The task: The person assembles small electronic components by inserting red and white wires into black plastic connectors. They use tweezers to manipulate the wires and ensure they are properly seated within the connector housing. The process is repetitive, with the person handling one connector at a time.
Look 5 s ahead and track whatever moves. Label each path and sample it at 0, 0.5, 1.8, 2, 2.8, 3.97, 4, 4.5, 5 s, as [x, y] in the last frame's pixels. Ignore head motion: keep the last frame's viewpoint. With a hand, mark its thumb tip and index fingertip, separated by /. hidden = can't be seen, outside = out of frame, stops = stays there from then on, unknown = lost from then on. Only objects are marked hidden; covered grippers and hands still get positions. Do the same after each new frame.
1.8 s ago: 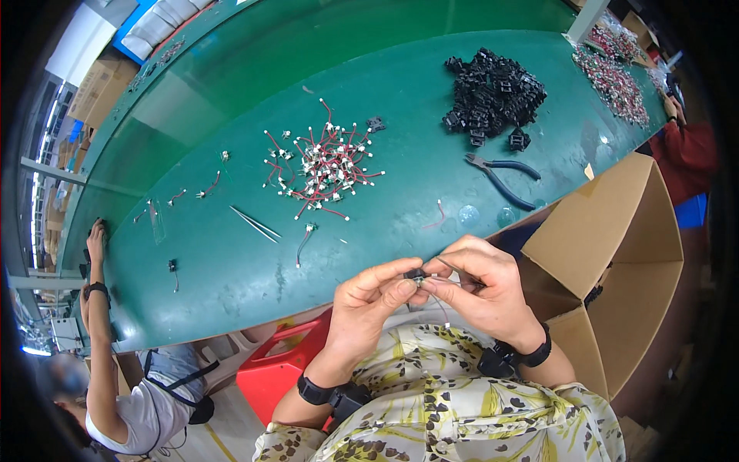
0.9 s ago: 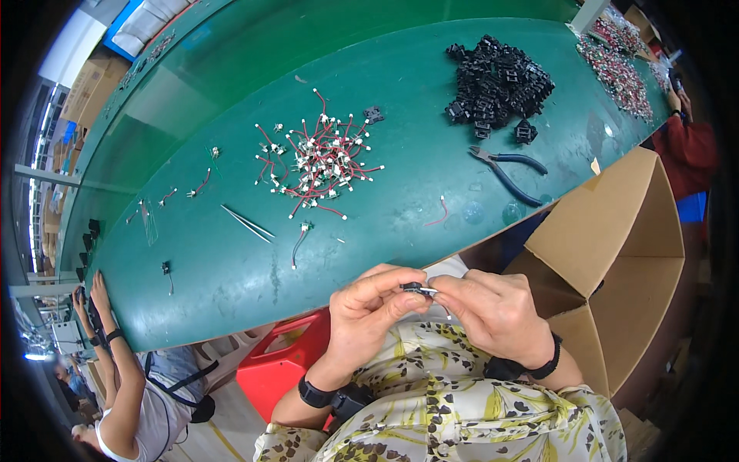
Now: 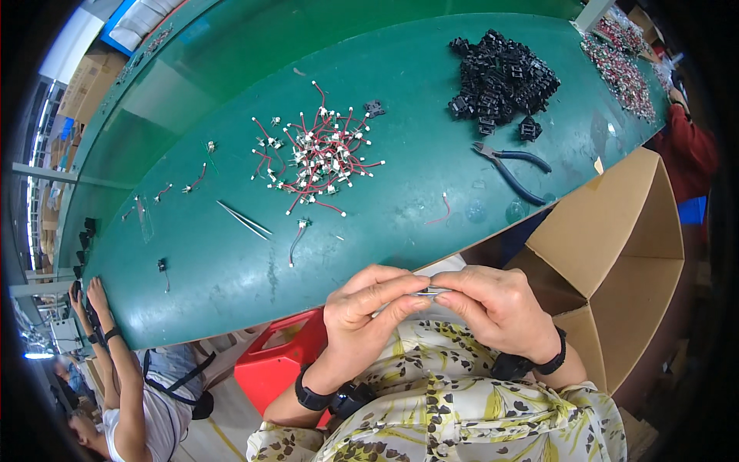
metal tweezers: [434, 291] [438, 278] [425, 257] [440, 260] [481, 112] [518, 172] [521, 175] [529, 227] [530, 250]
black plastic connector: [413, 291] [410, 275] [403, 259] [401, 258] [137, 292] stops
red wire with white plug: hidden hidden [410, 286] [404, 287] [137, 304] stops
black plastic connector: hidden hidden hidden hidden [467, 110] [483, 188] [486, 190] [494, 232] [504, 246]
black plastic connector: hidden hidden hidden hidden [459, 108] [475, 182] [479, 185] [486, 235] [486, 251]
black plastic connector: hidden hidden hidden hidden [453, 106] [469, 175] [473, 177] [477, 241] [457, 255]
left hand: [419, 301]/[421, 281] [417, 292]/[410, 265] [408, 277]/[398, 245] [402, 278]/[391, 245] [410, 275]/[409, 254] [459, 201]/[449, 164] [457, 202]/[448, 166] [480, 254]/[478, 210] [460, 275]/[457, 231]
right hand: [444, 299]/[438, 282] [447, 288]/[440, 270] [425, 266]/[423, 252] [429, 274]/[425, 251] [502, 121]/[475, 93] [504, 206]/[476, 152] [506, 210]/[480, 155] [510, 251]/[487, 218] [494, 272]/[488, 234]

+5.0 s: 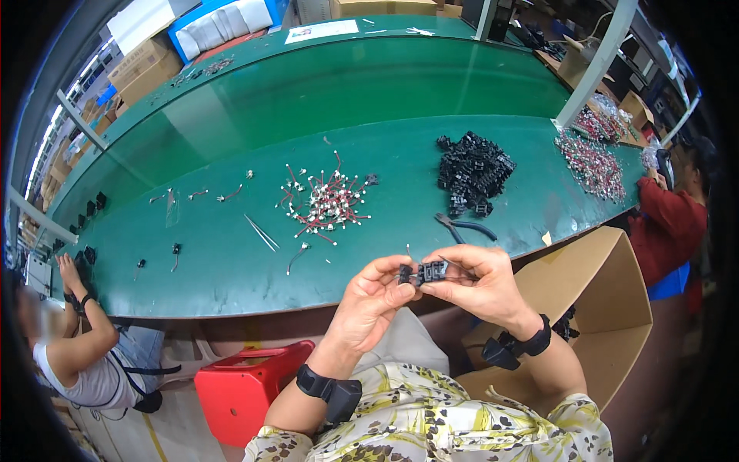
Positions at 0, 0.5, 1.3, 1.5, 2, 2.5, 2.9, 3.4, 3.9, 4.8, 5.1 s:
metal tweezers: [457, 275] [428, 274] [407, 286] [412, 284] [415, 284] [442, 275] [435, 265] [430, 271] [422, 272] [379, 215] [376, 217]
black plastic connector: [438, 270] [409, 267] [395, 278] [402, 279] [408, 274] [429, 264] [421, 258] [415, 269] [405, 267] [350, 266] [351, 267]
black plastic connector: [425, 273] [397, 268] [385, 279] [392, 280] [397, 274] [419, 262] [413, 257] [406, 267] [400, 262] [343, 263] [343, 267]
black plastic connector: [405, 274] [377, 261] [372, 263] [379, 265] [386, 262] [382, 250] [390, 252] [398, 266] [394, 259] [334, 263] [334, 269]
left hand: [405, 287]/[407, 259] [377, 273]/[381, 248] [367, 270]/[382, 253] [376, 273]/[388, 256] [384, 272]/[396, 253] [381, 271]/[386, 236] [391, 266]/[394, 241] [392, 278]/[396, 249] [391, 276]/[396, 250] [339, 271]/[349, 250] [347, 279]/[351, 252]
right hand: [430, 287]/[427, 261] [398, 280]/[398, 255] [406, 286]/[388, 261] [409, 290]/[394, 266] [408, 288]/[402, 257] [416, 274]/[418, 246] [409, 270]/[409, 252] [404, 280]/[403, 267] [402, 279]/[399, 254] [375, 220]/[375, 208] [375, 221]/[379, 218]

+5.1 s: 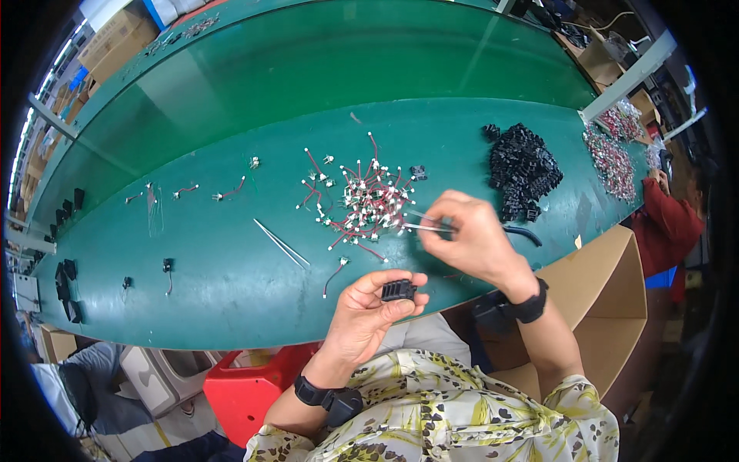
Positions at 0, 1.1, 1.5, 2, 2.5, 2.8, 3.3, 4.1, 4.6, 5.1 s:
metal tweezers: [431, 224] [483, 312] [480, 314] [481, 327] [472, 330] [458, 333] [471, 344] [466, 324] [459, 327] [453, 337]
black plastic connector: [409, 290] [438, 303] [452, 306] [461, 319] [461, 322] [443, 323] [440, 336] [448, 319] [473, 329] [450, 339]
black plastic connector: [398, 290] [406, 300] [417, 304] [426, 312] [425, 319] [412, 318] [427, 318] [415, 315] [416, 316] [404, 333]
black plastic connector: [388, 292] [395, 303] [406, 307] [416, 312] [414, 320] [403, 317] [416, 319] [406, 317] [406, 314] [396, 335]
red wire with white plug: [400, 226] [461, 307] [468, 309] [476, 321] [473, 326] [454, 329] [455, 327] [456, 323] [484, 341] [449, 361]
left hand: [406, 306]/[407, 271] [424, 312]/[414, 282] [433, 318]/[429, 286] [430, 333]/[430, 292] [435, 334]/[439, 302] [420, 334]/[427, 304] [433, 331]/[438, 306] [422, 328]/[428, 304] [418, 317]/[428, 297] [426, 340]/[431, 318]
right hand: [430, 229]/[433, 225] [456, 323]/[458, 298] [453, 317]/[454, 302] [458, 325]/[462, 310] [465, 329]/[461, 317] [456, 326]/[449, 316] [452, 324]/[452, 323] [447, 337]/[449, 309] [451, 331]/[447, 307] [441, 347]/[432, 320]

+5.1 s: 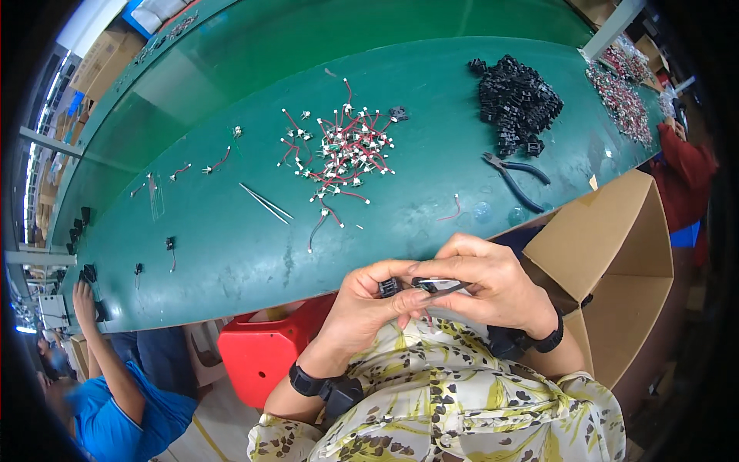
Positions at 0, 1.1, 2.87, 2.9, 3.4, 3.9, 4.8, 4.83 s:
metal tweezers: [446, 288] [426, 271] [417, 262] [417, 262] [411, 251] [406, 267] [440, 273] [443, 265]
black plastic connector: [424, 284] [403, 260] [382, 260] [382, 259] [389, 243] [140, 225] stops
black plastic connector: [394, 285] [382, 279] [362, 282] [362, 282] [364, 275] [247, 261] [403, 274] [403, 271]
black plastic connector: [385, 289] [373, 284] [354, 288] [354, 288] [357, 282] [241, 263] [387, 275] [387, 271]
red wire with white plug: [428, 312] [406, 252] [371, 255] [371, 254] [377, 239] [128, 216] stops
left hand: [418, 292]/[424, 267] [415, 281]/[409, 256] [403, 275]/[393, 256] [403, 275]/[393, 256] [396, 264]/[387, 246] [220, 251]/[242, 216] [400, 289]/[408, 260] [400, 287]/[406, 257]
right hand: [434, 299]/[419, 268] [434, 280]/[428, 261] [425, 272]/[421, 254] [425, 271]/[421, 253] [418, 259]/[416, 244] [399, 284]/[397, 258] [422, 289]/[409, 253] [429, 270]/[418, 235]

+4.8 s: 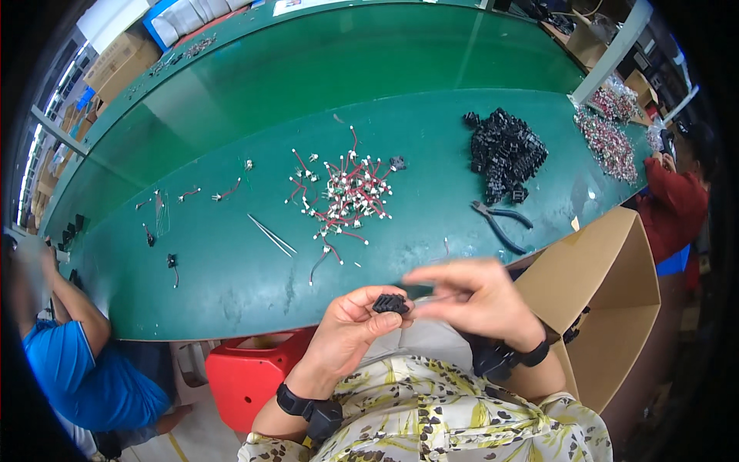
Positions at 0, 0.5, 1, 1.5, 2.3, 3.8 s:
metal tweezers: [434, 299] [396, 167] [422, 150] [432, 134] [464, 233] [453, 301]
black plastic connector: [397, 304] [400, 282] [399, 276] [402, 276] [385, 259] [404, 303]
black plastic connector: [383, 304] [386, 280] [385, 276] [386, 276] [371, 265] [391, 305]
red wire with white plug: hidden hidden [395, 173] [404, 156] [407, 244] [444, 306]
left hand: [394, 318]/[401, 292] [399, 300]/[401, 273] [398, 294]/[401, 268] [401, 290]/[402, 266] [387, 275]/[384, 246] [409, 317]/[402, 288]
right hand: [421, 303]/[413, 273] [403, 174]/[398, 162] [407, 164]/[409, 162] [413, 144]/[416, 146] [421, 246]/[427, 240] [427, 312]/[429, 300]

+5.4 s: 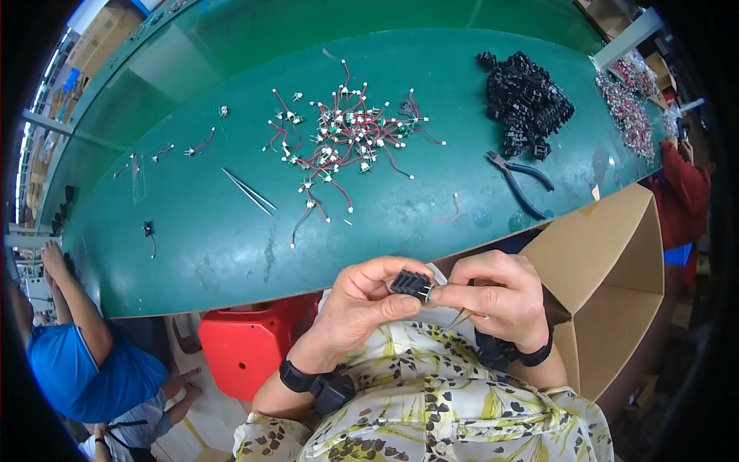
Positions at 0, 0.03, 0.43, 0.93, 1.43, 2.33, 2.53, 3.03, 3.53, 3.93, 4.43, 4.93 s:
metal tweezers: [458, 318] [458, 319] [451, 330] [467, 300] [460, 302] [433, 292] [430, 289] [438, 276] [436, 281] [439, 268] [429, 269] [426, 263]
black plastic connector: [419, 288] [419, 288] [424, 295] [438, 296] [430, 302] [415, 287] [415, 284] [413, 268] [411, 278] [409, 267] [248, 242] [137, 222]
black plastic connector: [403, 283] [403, 283] [407, 291] [403, 285] [396, 293] [384, 293] [385, 293] [382, 283] [378, 292] [376, 282] [244, 262] [332, 248]
red wire with white plug: [433, 296] [433, 296] [434, 302] [454, 302] [425, 327] [420, 294] [419, 289] [418, 271] [430, 267] [422, 257] [269, 246] [140, 237]
left hand: [413, 305]/[424, 272] [412, 306]/[425, 273] [422, 318]/[428, 282] [408, 299]/[421, 270] [407, 295]/[426, 280] [425, 303]/[428, 275] [424, 301]/[429, 273] [419, 284]/[418, 255] [419, 293]/[421, 269] [421, 282]/[416, 252] [274, 241]/[259, 222] [309, 253]/[344, 212]
right hand: [447, 295]/[435, 292] [447, 296]/[436, 293] [444, 306]/[437, 299] [442, 306]/[436, 270] [435, 312]/[429, 281] [449, 300]/[444, 280] [449, 298]/[444, 275] [449, 286]/[443, 261] [445, 291]/[440, 270] [439, 280]/[436, 261] [432, 279]/[429, 261] [393, 283]/[392, 253]

